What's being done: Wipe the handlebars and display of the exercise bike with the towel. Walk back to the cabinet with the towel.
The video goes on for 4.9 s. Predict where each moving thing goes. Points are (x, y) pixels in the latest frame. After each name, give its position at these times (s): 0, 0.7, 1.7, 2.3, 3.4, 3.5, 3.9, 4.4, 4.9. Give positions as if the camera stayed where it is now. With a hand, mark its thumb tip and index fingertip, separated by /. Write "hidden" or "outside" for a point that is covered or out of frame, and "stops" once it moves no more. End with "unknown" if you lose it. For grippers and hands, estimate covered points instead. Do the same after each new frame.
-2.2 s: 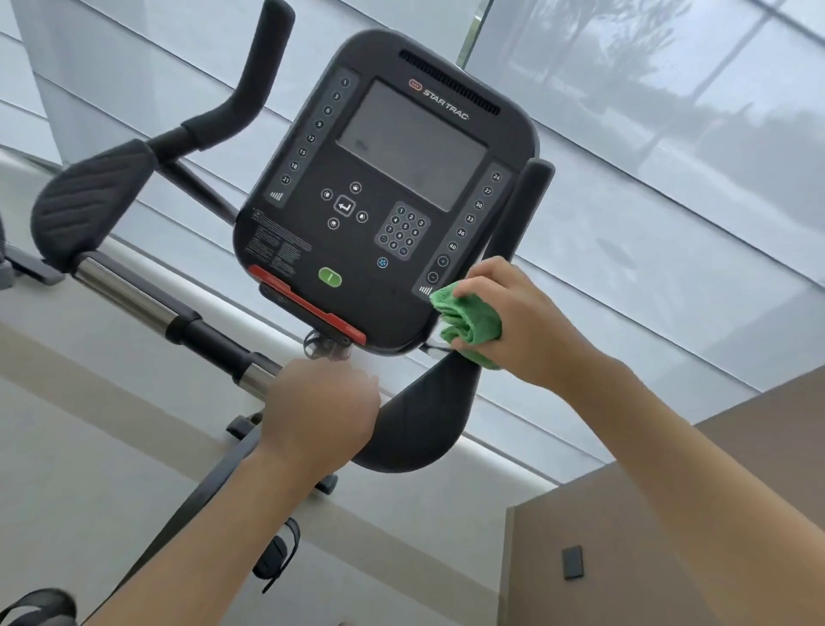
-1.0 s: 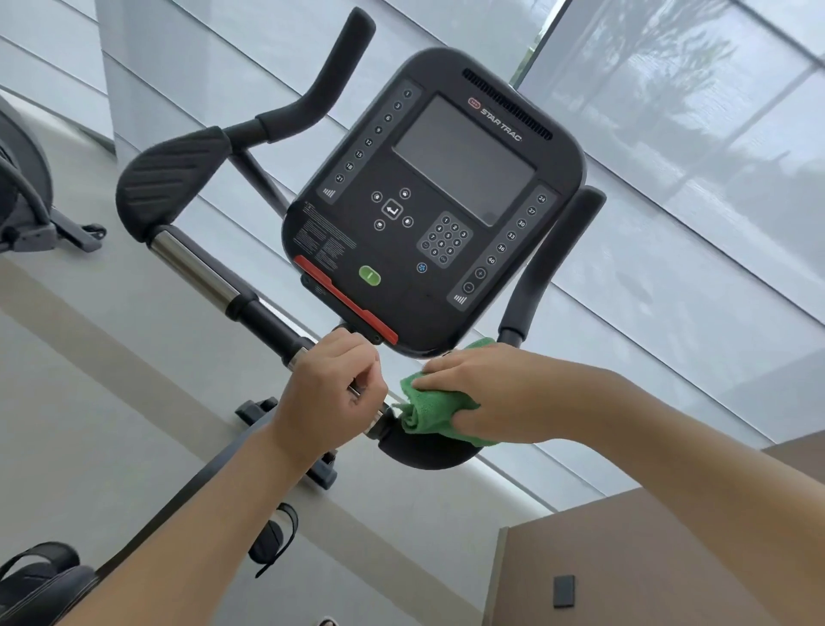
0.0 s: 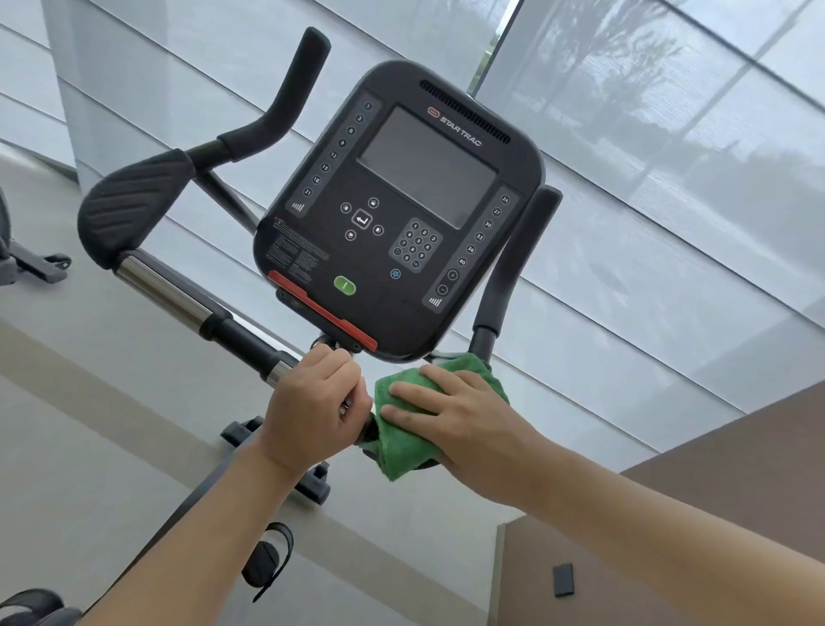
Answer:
green towel: (410, 419) (414, 416) (486, 301) (455, 406) outside hidden hidden hidden hidden
left hand: (353, 368)/(343, 393) (346, 360)/(343, 385) (360, 377)/(353, 394) (397, 442)/(405, 417) unknown
right hand: (421, 443)/(386, 407) (432, 429)/(412, 403) (504, 312)/(488, 290) (477, 419)/(453, 396) unknown

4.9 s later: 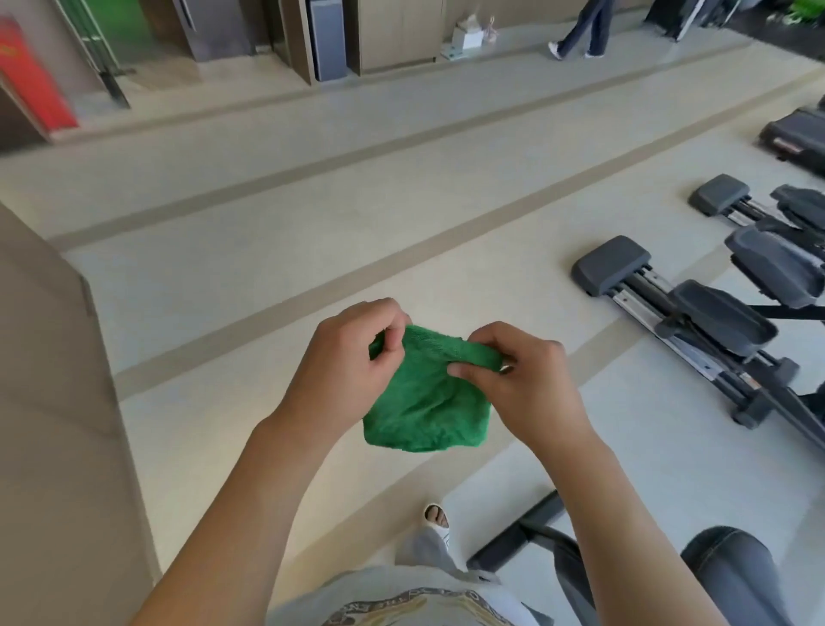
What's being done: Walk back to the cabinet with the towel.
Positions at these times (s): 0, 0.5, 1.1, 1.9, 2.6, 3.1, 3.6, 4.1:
green towel: (428, 394) (506, 296) (463, 245) (336, 126) (343, 71) (376, 42) (368, 36) (327, 9)
left hand: (380, 341)/(383, 346) (459, 264)/(473, 264) (424, 196)/(430, 195) (301, 114)/(308, 104) (297, 59)/(305, 55) (322, 27)/(326, 25) (314, 20)/(318, 16) outside
right hand: (453, 368)/(466, 358) (519, 292)/(550, 285) (470, 238)/(484, 224) (352, 104)/(355, 91) (352, 55)/(353, 42) (379, 32)/(381, 21) (372, 23)/(372, 12) outside

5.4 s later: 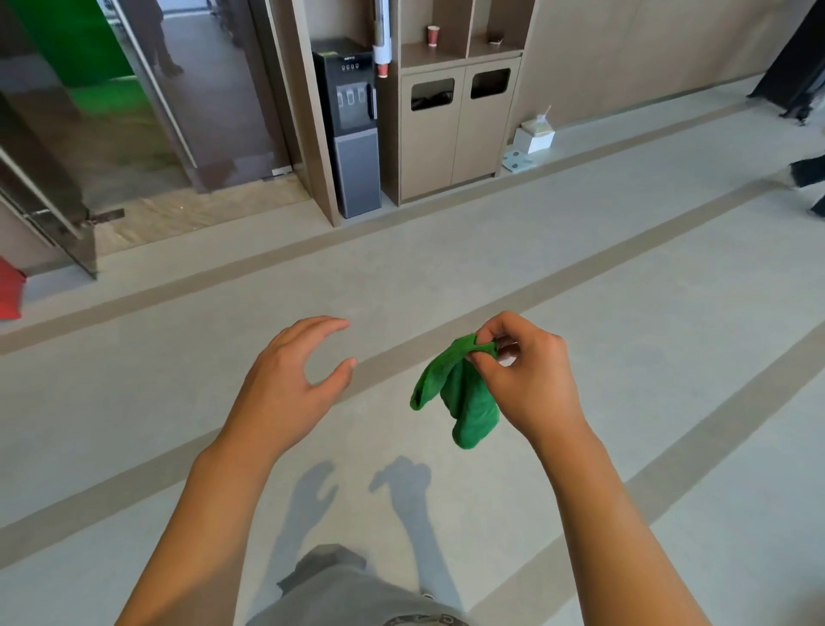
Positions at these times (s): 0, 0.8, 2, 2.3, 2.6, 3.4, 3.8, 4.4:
green towel: (462, 388) (414, 223) (437, 118) (450, 111) (444, 104) (389, 61) (392, 46) (414, 26)
left hand: (349, 362)/(349, 328) (350, 196)/(353, 182) (390, 98)/(390, 89) (405, 94)/(405, 87) (410, 86)/(410, 81) (377, 54)/(380, 48) (385, 50)/(387, 42) (408, 22)/(408, 23)
right hand: (476, 355)/(480, 351) (430, 209)/(427, 197) (445, 104)/(445, 96) (456, 100)/(456, 91) (452, 94)/(453, 83) (402, 54)/(401, 44) (401, 39)/(399, 29) (417, 20)/(415, 12)

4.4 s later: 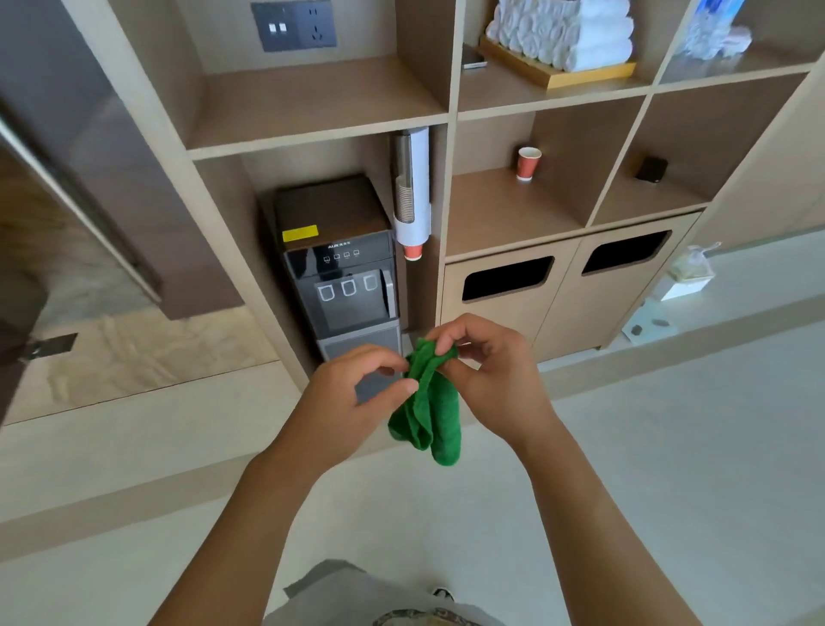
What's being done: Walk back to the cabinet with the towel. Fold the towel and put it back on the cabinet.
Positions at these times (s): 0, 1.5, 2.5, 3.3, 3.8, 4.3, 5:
green towel: (427, 401) (297, 101) (315, 68) (324, 129) (333, 140) (347, 138) (350, 149)
left hand: (410, 383)/(411, 374) (266, 38)/(265, 42) (280, 74)/(266, 86) (306, 93)/(296, 97) (327, 91)/(310, 112) (305, 97)/(301, 91) (314, 92)/(311, 83)
right hand: (448, 360)/(441, 353) (328, 59)/(326, 41) (378, 63)/(370, 49) (359, 103)/(341, 87) (371, 98)/(349, 92) (355, 90)/(356, 80) (363, 80)/(361, 79)

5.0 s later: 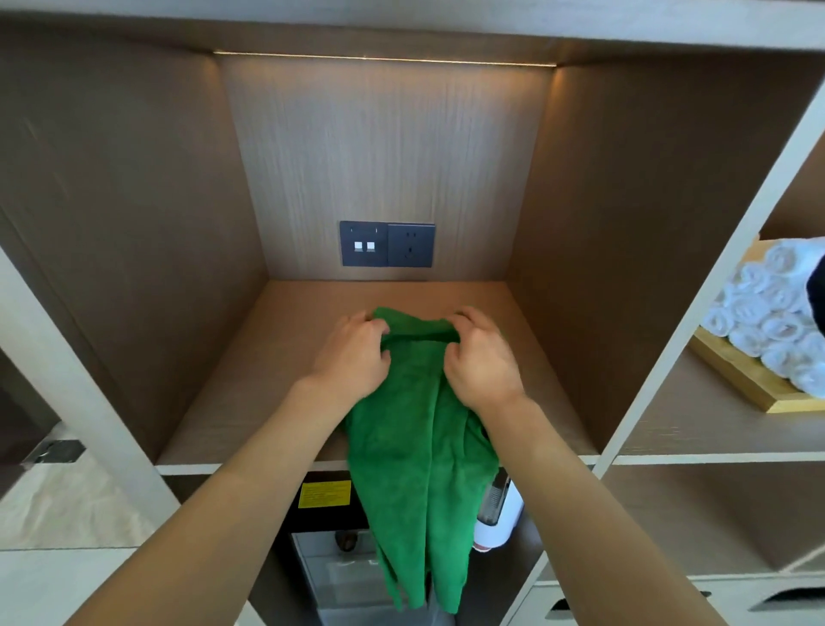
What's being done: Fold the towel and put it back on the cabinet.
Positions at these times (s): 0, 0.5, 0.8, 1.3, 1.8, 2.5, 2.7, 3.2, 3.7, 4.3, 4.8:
green towel: (420, 439) (403, 455) (396, 428) (398, 443) (385, 461) (405, 469) (391, 470) (402, 465) (400, 447) (395, 442) (402, 431)
left hand: (386, 349)/(386, 332) (360, 364)/(360, 359) (355, 324)/(354, 305) (357, 356)/(349, 340) (331, 403)/(328, 370) (383, 409)/(378, 373) (355, 440)/(344, 395) (389, 394)/(366, 367) (380, 358)/(356, 333) (379, 409)/(374, 369) (387, 360)/(379, 333)
right hand: (460, 348)/(457, 336) (450, 351)/(447, 345) (459, 327)/(462, 303) (452, 349)/(452, 332) (447, 403)/(436, 376) (413, 402)/(406, 364) (420, 435)/(415, 389) (411, 406)/(415, 366) (420, 361)/(425, 333) (411, 398)/(418, 357) (410, 350)/(417, 323)

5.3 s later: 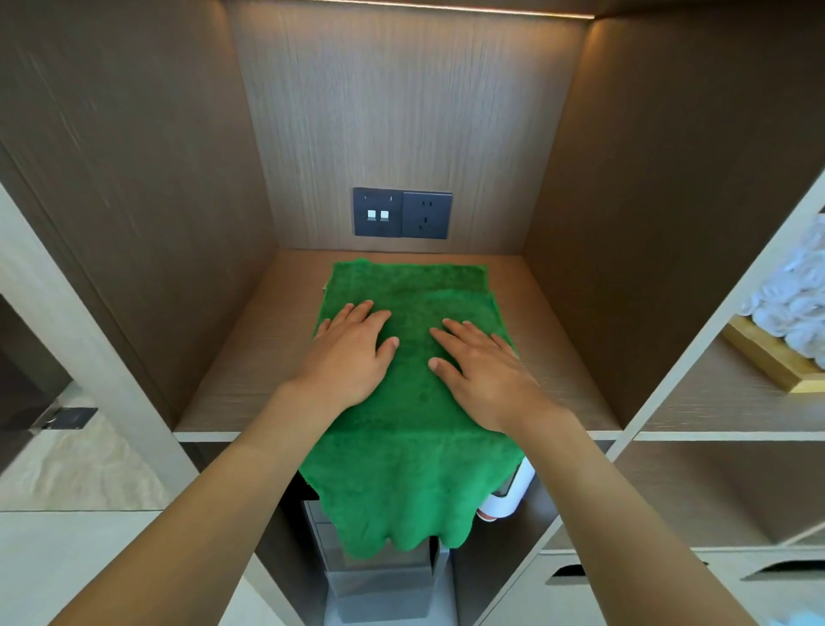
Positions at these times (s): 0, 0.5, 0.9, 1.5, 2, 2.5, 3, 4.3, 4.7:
green towel: (410, 400) (408, 410) (407, 403) (408, 413) (376, 463) outside outside (415, 433) (419, 414)
left hand: (396, 335)/(389, 305) (381, 397)/(396, 378) (393, 417)/(397, 377) (366, 435)/(381, 397) (292, 473)/(298, 461) outside outside (313, 332)/(319, 322) (315, 344)/(334, 335)
right hand: (432, 356)/(434, 323) (439, 369)/(431, 347) (427, 427)/(424, 386) (465, 432)/(456, 387) (532, 497)/(501, 464) outside outside (529, 336)/(511, 331) (519, 333)/(508, 320)

